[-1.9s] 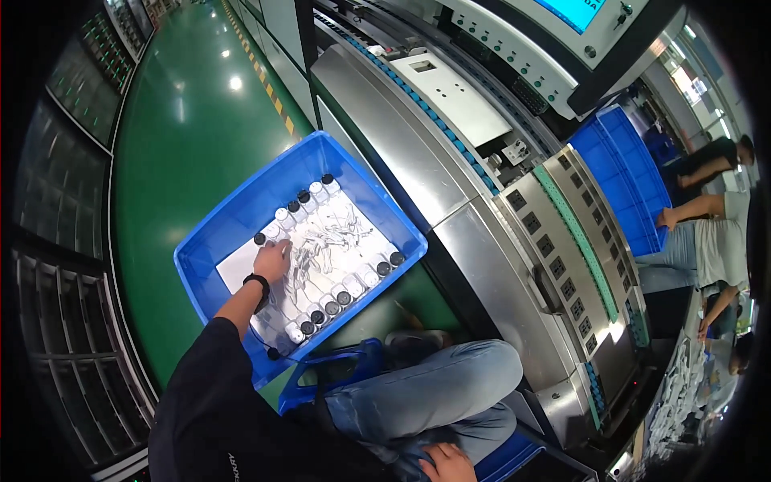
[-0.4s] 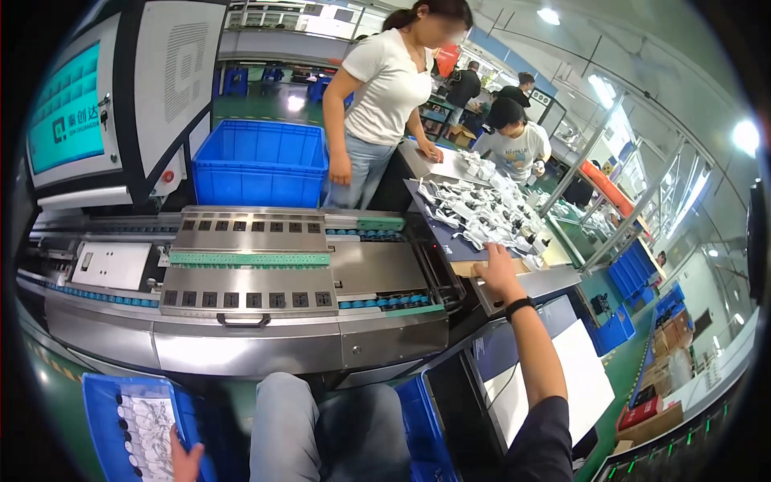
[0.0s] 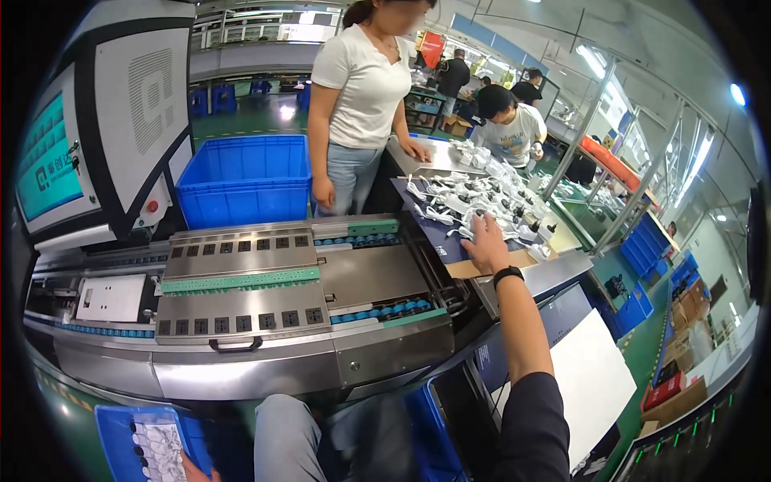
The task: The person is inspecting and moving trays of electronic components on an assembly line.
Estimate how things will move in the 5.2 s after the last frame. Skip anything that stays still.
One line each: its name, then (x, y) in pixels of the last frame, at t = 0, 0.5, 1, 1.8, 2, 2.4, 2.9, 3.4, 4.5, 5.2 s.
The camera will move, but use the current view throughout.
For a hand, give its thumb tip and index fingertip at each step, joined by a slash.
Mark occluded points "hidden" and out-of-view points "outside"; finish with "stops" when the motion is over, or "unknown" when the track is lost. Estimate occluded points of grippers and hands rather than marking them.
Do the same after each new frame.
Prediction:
white cardboard sheet with dark blue back: (576, 392) (576, 392) (576, 392) (560, 392) (551, 378) (535, 372) (559, 363) (579, 351) (522, 347) (514, 363)
white power adapter with cable: (482, 229) (493, 241) (494, 253) (492, 256) (492, 256) (492, 256) (492, 256) (492, 256) hidden hidden
left hand: (213, 468)/(179, 450) (214, 466)/(178, 447) (213, 468)/(182, 448) (246, 444)/(236, 425) (283, 448)/(280, 437) (289, 447)/(288, 443) (290, 443)/(288, 442) (377, 453)/(377, 434) (464, 407)/(465, 383) (425, 314)/(441, 291)
right hand: (466, 242)/(479, 215) (478, 252)/(495, 232) (482, 267)/(495, 244) (586, 423)/(604, 420) (582, 418)/(592, 419) (570, 412)/(564, 407) (579, 410)/(578, 399) (588, 403)/(585, 394) (584, 413)/(582, 415) (580, 410)/(588, 415)

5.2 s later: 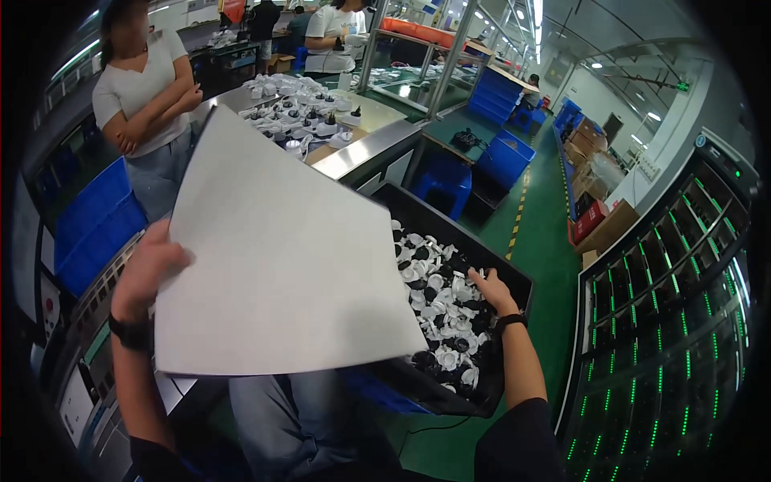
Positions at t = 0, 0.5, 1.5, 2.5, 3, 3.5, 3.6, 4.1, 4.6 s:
white cardboard sheet with dark blue back: (279, 259) (342, 277) hidden (309, 270) (313, 267) (319, 271) (312, 272) (316, 275) (318, 277)
bunch of black and white plug heads: hidden hidden (435, 277) (427, 274) (426, 273) (427, 271) (422, 272) (401, 288) (404, 286)
left hand: (183, 254)/(200, 227) (249, 234)/(270, 211) unknown
right hand: (471, 271)/(490, 272) (468, 268)/(475, 268) (462, 260)/(450, 265) (465, 271)/(477, 282) (457, 268)/(450, 277) (453, 253)/(441, 261) (446, 252)/(442, 260) (377, 281)/(388, 266) (465, 254)/(474, 265)

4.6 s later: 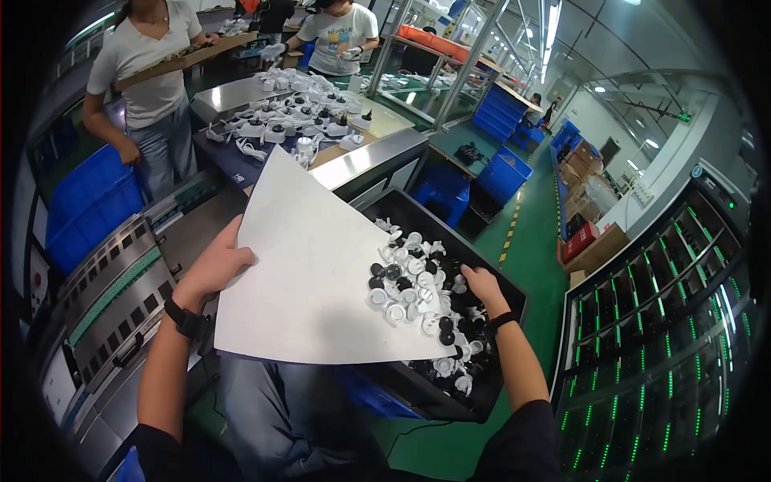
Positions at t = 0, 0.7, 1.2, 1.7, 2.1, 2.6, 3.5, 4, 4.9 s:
white cardboard sheet with dark blue back: (325, 277) (329, 279) (334, 286) (336, 292) (335, 295) (339, 298) (337, 305) stops
bunch of black and white plug heads: (410, 292) (415, 286) (418, 286) (420, 288) (417, 288) (420, 279) (420, 290) (417, 294) (409, 296)
left hand: (253, 259)/(263, 220) (252, 264)/(261, 224) (252, 279)/(259, 240) (249, 287)/(253, 250) (251, 297)/(255, 269) (247, 319)/(251, 289) (258, 330)/(261, 301) (257, 334)/(262, 307) (251, 336)/(254, 307)
right hand: (463, 265)/(470, 277) (448, 272)/(449, 275) (449, 261)/(445, 258) (444, 279)/(447, 281) (436, 282)/(438, 276) (445, 278)/(441, 271) (450, 284)/(449, 263) (456, 258)/(443, 257) (429, 240)/(424, 240)

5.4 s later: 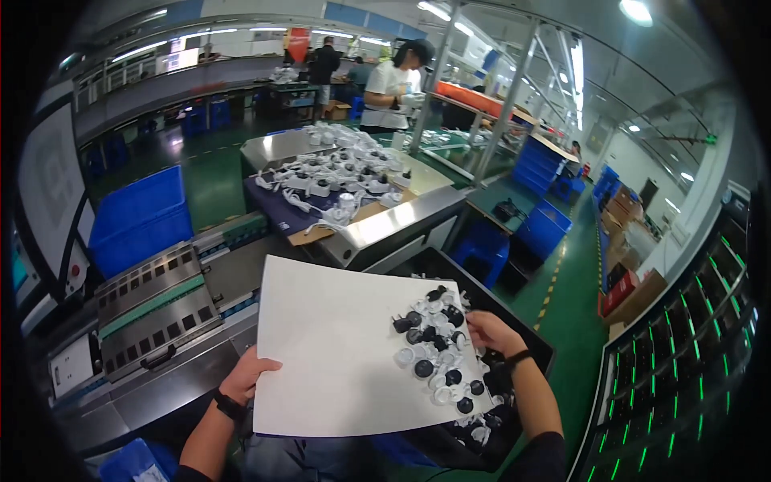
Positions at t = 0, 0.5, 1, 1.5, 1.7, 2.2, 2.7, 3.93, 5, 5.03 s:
white cardboard sheet with dark blue back: (361, 352) (369, 351) (378, 352) (347, 343) (337, 345) (343, 331) (340, 256) (248, 168) (256, 131) (257, 128)
bunch of black and white plug heads: (436, 346) (440, 350) (448, 336) (432, 333) (421, 351) (432, 356) (413, 300) (292, 189) (300, 150) (302, 148)
left hand: (280, 366)/(288, 345) (279, 366)/(289, 343) (283, 374)/(291, 349) (256, 373)/(262, 350) (247, 378)/(253, 359) (237, 355)/(248, 345) (213, 311)/(225, 304) (201, 184)/(204, 183) (222, 136)/(224, 135) (223, 133)/(226, 132)
right hand: (469, 317)/(462, 321) (476, 349)/(470, 341) (487, 343)/(481, 334) (472, 321)/(464, 313) (461, 330)/(452, 323) (477, 314)/(468, 310) (479, 224)/(463, 224) (324, 154)/(330, 157) (426, 368)/(437, 365) (429, 377)/(438, 371)

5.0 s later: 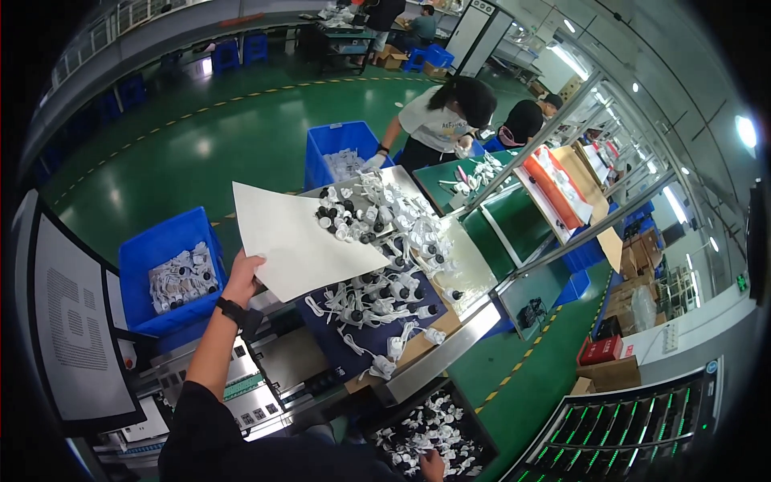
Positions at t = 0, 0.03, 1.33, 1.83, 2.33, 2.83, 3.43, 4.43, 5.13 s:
white cardboard sheet with dark blue back: (304, 241) (305, 240) (336, 330) (423, 408) (427, 440) (433, 448) (437, 442) (428, 428) (429, 439)
left hand: (262, 257)/(262, 238) (263, 256)/(264, 237) (281, 376)/(281, 356) (382, 430)/(381, 410) (363, 449)/(365, 442) (362, 467)/(359, 461) (361, 461)/(359, 456) (303, 479)/(300, 475) outside
right hand: (420, 453)/(427, 449) (420, 456)/(427, 451) (403, 451)/(407, 445) (417, 457)/(420, 440) outside/(431, 471) outside/(420, 480) (434, 480)/(433, 472) (413, 471)/(409, 469) outside

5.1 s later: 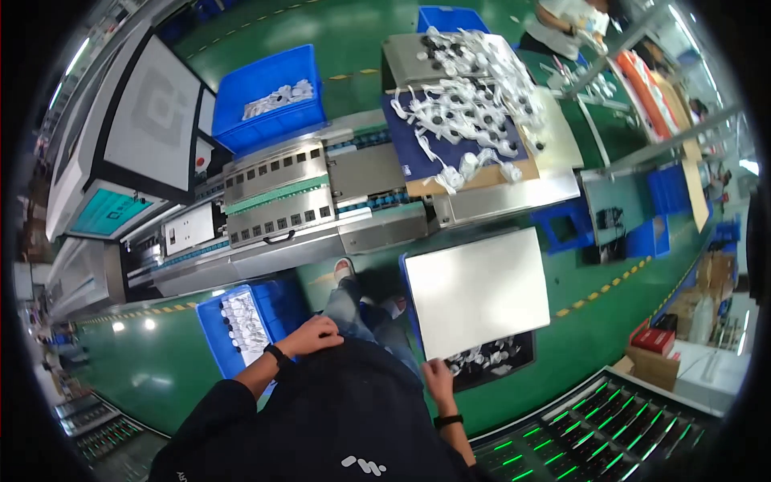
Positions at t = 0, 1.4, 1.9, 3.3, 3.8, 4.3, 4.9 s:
left hand: (340, 340)/(337, 337) (292, 356)/(300, 350) (276, 317)/(282, 313) (301, 362)/(307, 360) (330, 387)/(334, 387) (322, 354)/(325, 357) (289, 338)/(286, 337)
right hand: (426, 364)/(431, 366) (353, 328)/(356, 322) (381, 287)/(388, 284) (414, 349)/(419, 346) (444, 369)/(444, 367) (436, 331)/(440, 330) (387, 329)/(393, 327)

